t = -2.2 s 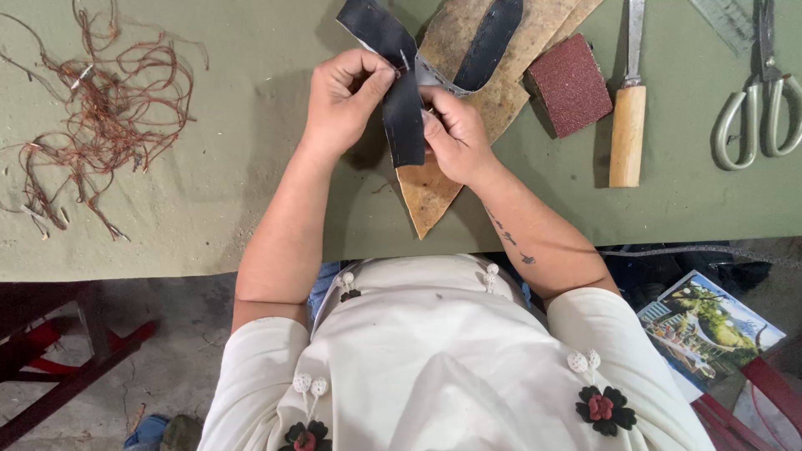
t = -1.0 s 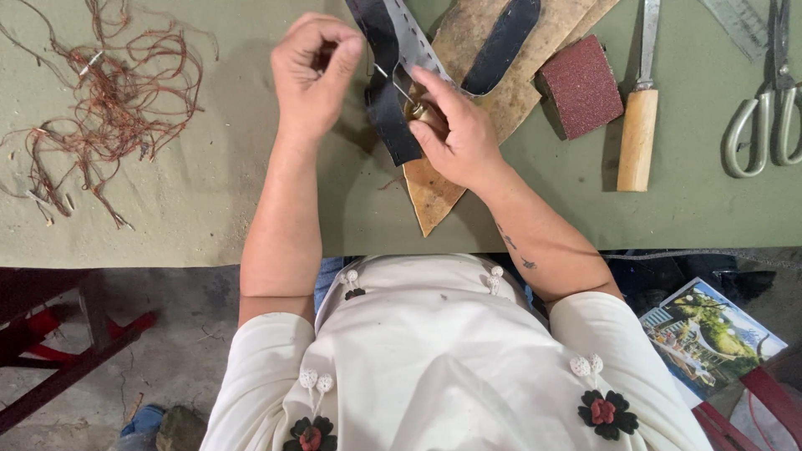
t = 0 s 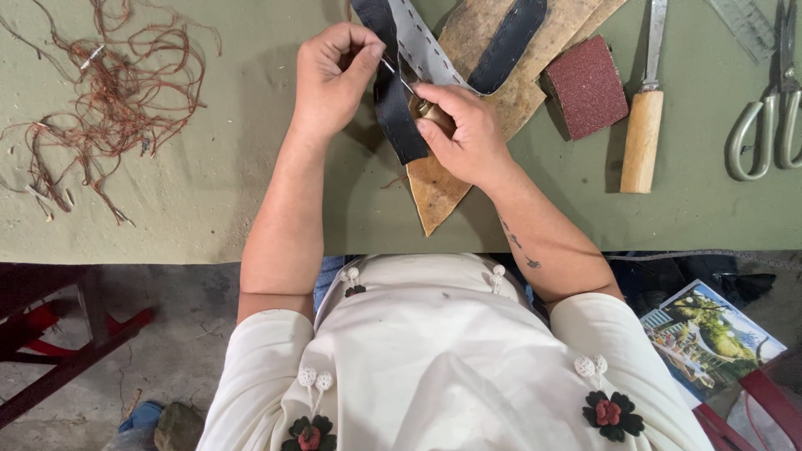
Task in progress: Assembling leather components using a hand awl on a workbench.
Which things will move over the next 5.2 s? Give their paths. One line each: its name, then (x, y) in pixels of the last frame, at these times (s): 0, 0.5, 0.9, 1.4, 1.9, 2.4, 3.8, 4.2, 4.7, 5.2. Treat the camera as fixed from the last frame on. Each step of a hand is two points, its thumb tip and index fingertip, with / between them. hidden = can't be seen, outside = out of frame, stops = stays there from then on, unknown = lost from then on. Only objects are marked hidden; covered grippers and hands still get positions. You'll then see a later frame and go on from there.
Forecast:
black leather strap with grey stitched lining: (401, 56) (407, 47) (448, 36) (418, 37) (425, 42) (424, 50) (421, 45) (406, 19) (413, 34) (430, 44)
wooden-handled awl with brass collar: (425, 108) (427, 106) (484, 75) (441, 94) (436, 101) (428, 108) (426, 107) (419, 117) (450, 101) (463, 105)
left hand: (378, 45)/(379, 56) (386, 48)/(392, 58) (380, 40)/(383, 46) (423, 79)/(399, 51) (405, 63)/(405, 57) (391, 76)/(400, 69) (382, 45)/(388, 58) (344, 23)/(352, 43) (381, 38)/(384, 50) (423, 73)/(422, 81)
right hand: (420, 121)/(415, 88) (422, 118)/(420, 86) (471, 79)/(473, 46) (430, 102)/(434, 72) (422, 112)/(431, 78) (422, 122)/(422, 87) (421, 117)/(413, 80) (414, 132)/(406, 93) (423, 115)/(433, 76) (433, 106)/(439, 107)

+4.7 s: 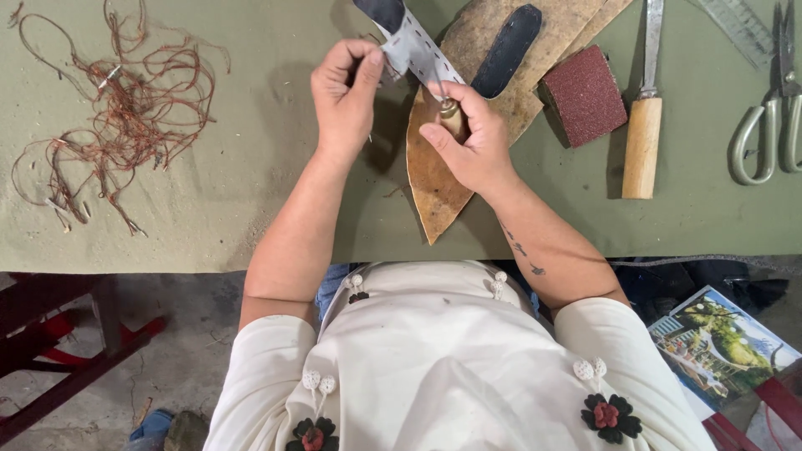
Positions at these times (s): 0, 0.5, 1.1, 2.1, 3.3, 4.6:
black leather strap with grey stitched lining: (411, 48) (428, 56) (436, 62) (423, 69) (419, 107) (401, 82)
wooden-handled awl with brass collar: (449, 110) (461, 114) (487, 115) (484, 109) (469, 110) (433, 116)
left hand: (380, 52)/(384, 63) (422, 84)/(421, 92) (424, 85)/(421, 95) (417, 86)/(412, 90) (428, 109)/(419, 106) (406, 77)/(401, 64)
right hand: (423, 125)/(432, 87) (432, 116)/(438, 116) (449, 125)/(449, 123) (435, 118)/(449, 88) (441, 117)/(437, 106) (429, 125)/(421, 80)

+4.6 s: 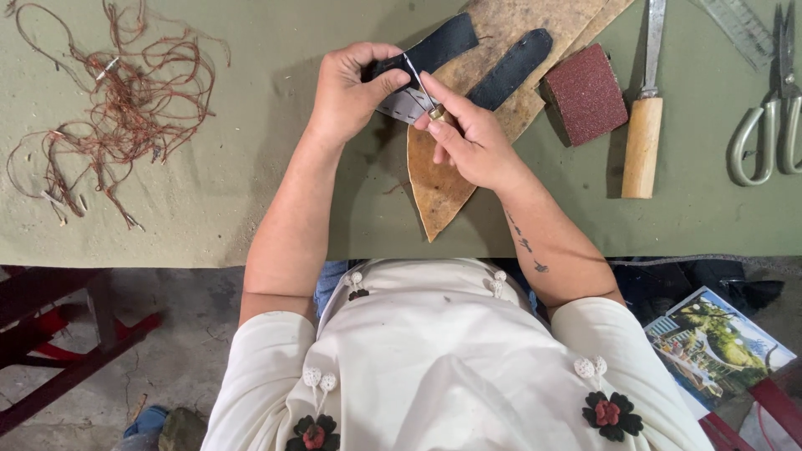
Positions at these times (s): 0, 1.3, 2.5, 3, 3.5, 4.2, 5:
black leather strap with grey stitched lining: (403, 78) (421, 72) (421, 75) (428, 72) (428, 74) (418, 75) (387, 39)
left hand: (409, 73)/(404, 60) (401, 62)/(404, 68) (411, 72)/(414, 55) (418, 83)/(414, 96) (401, 66)/(425, 50) (391, 65)/(386, 73) (382, 59)/(379, 53)
right hand: (432, 121)/(424, 76) (428, 128)/(417, 87) (436, 113)/(435, 74) (435, 115)/(433, 79) (435, 117)/(429, 83) (424, 132)/(416, 98) (431, 128)/(424, 95)

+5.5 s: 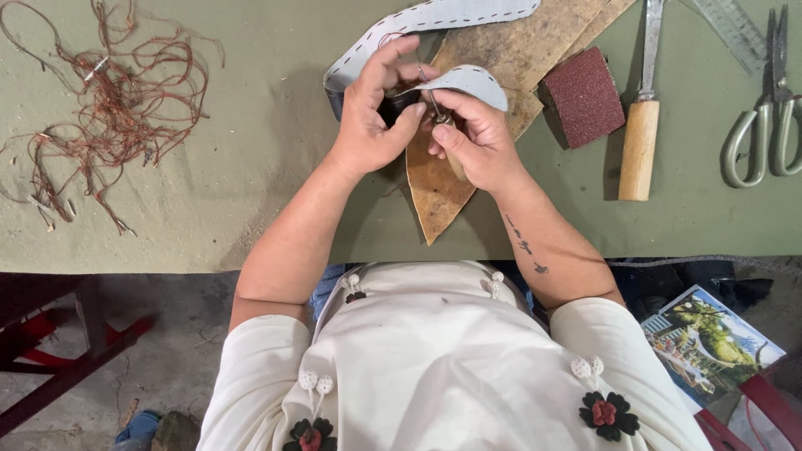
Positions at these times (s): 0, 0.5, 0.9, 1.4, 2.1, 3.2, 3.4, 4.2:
black leather strap with grey stitched lining: (357, 60) (351, 63) (351, 62) (383, 39) (406, 51) (404, 56) stops
wooden-handled awl with brass collar: (445, 125) (442, 126) (438, 130) (424, 123) (433, 128) (456, 110) (465, 111) (484, 130)
left hand: (416, 104)/(413, 44) (413, 96)/(417, 90) (413, 98)/(413, 96) (389, 72)/(390, 80) (393, 65)/(390, 75) (401, 61)/(408, 76) (420, 77)/(421, 87) (438, 94)/(431, 105)
right hand: (435, 129)/(428, 95) (436, 136)/(430, 101) (435, 140)/(429, 105) (422, 136)/(417, 100) (425, 127)/(414, 96) (435, 111)/(432, 81) (426, 118)/(440, 100) (474, 104)/(470, 107)

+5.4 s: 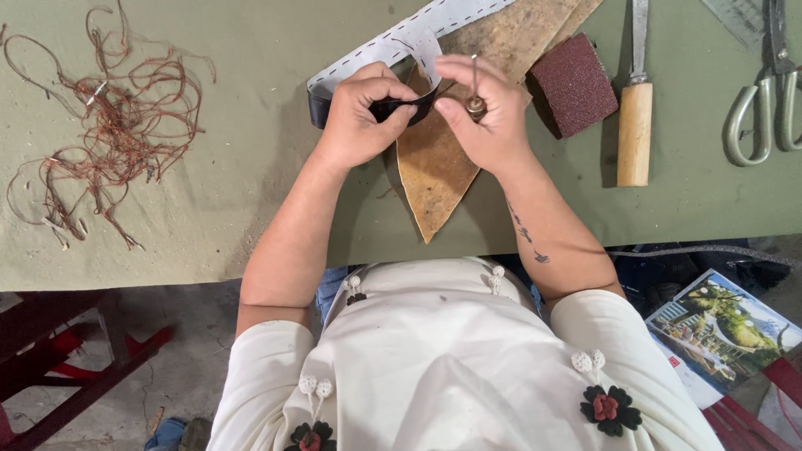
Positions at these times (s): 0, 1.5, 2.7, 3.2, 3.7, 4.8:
black leather strap with grey stitched lining: (366, 63) (379, 54) (382, 53) (380, 50) (382, 48) (378, 54)
wooden-handled awl with brass collar: (476, 106) (429, 119) (416, 118) (412, 121) (414, 124) (424, 113)
left hand: (413, 104)/(416, 100) (412, 101)/(418, 97) (375, 75)/(392, 49) (370, 71)/(379, 71) (380, 68)/(384, 71) (376, 73)/(391, 75)
right hand: (437, 97)/(437, 71) (409, 128)/(416, 83) (409, 128)/(404, 81) (406, 132)/(399, 88) (407, 135)/(399, 91) (418, 125)/(410, 87)

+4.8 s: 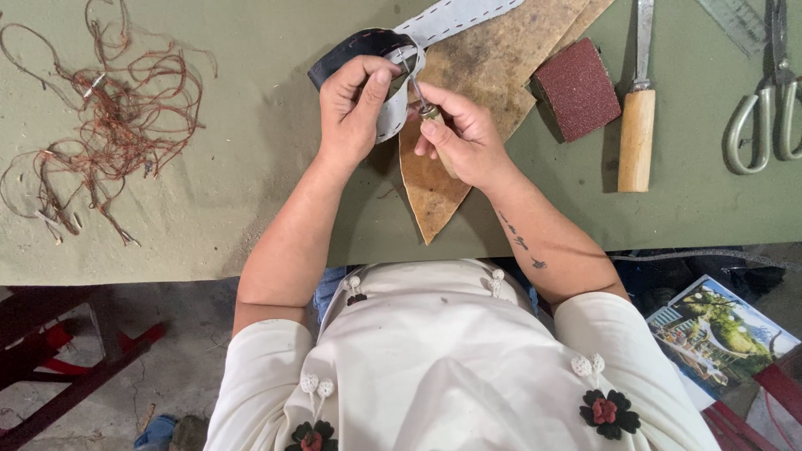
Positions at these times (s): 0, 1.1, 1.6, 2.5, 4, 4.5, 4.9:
left hand: (384, 72)/(398, 75) (395, 86)/(398, 94) (375, 60)/(376, 75) (434, 115)/(403, 66) (371, 62)/(379, 68) (357, 51)/(363, 63) (367, 53)/(372, 68)
right hand: (424, 125)/(416, 87) (421, 126)/(411, 98) (416, 129)/(402, 103) (421, 114)/(426, 79) (409, 130)/(406, 91) (411, 134)/(405, 95) (412, 128)/(409, 89)

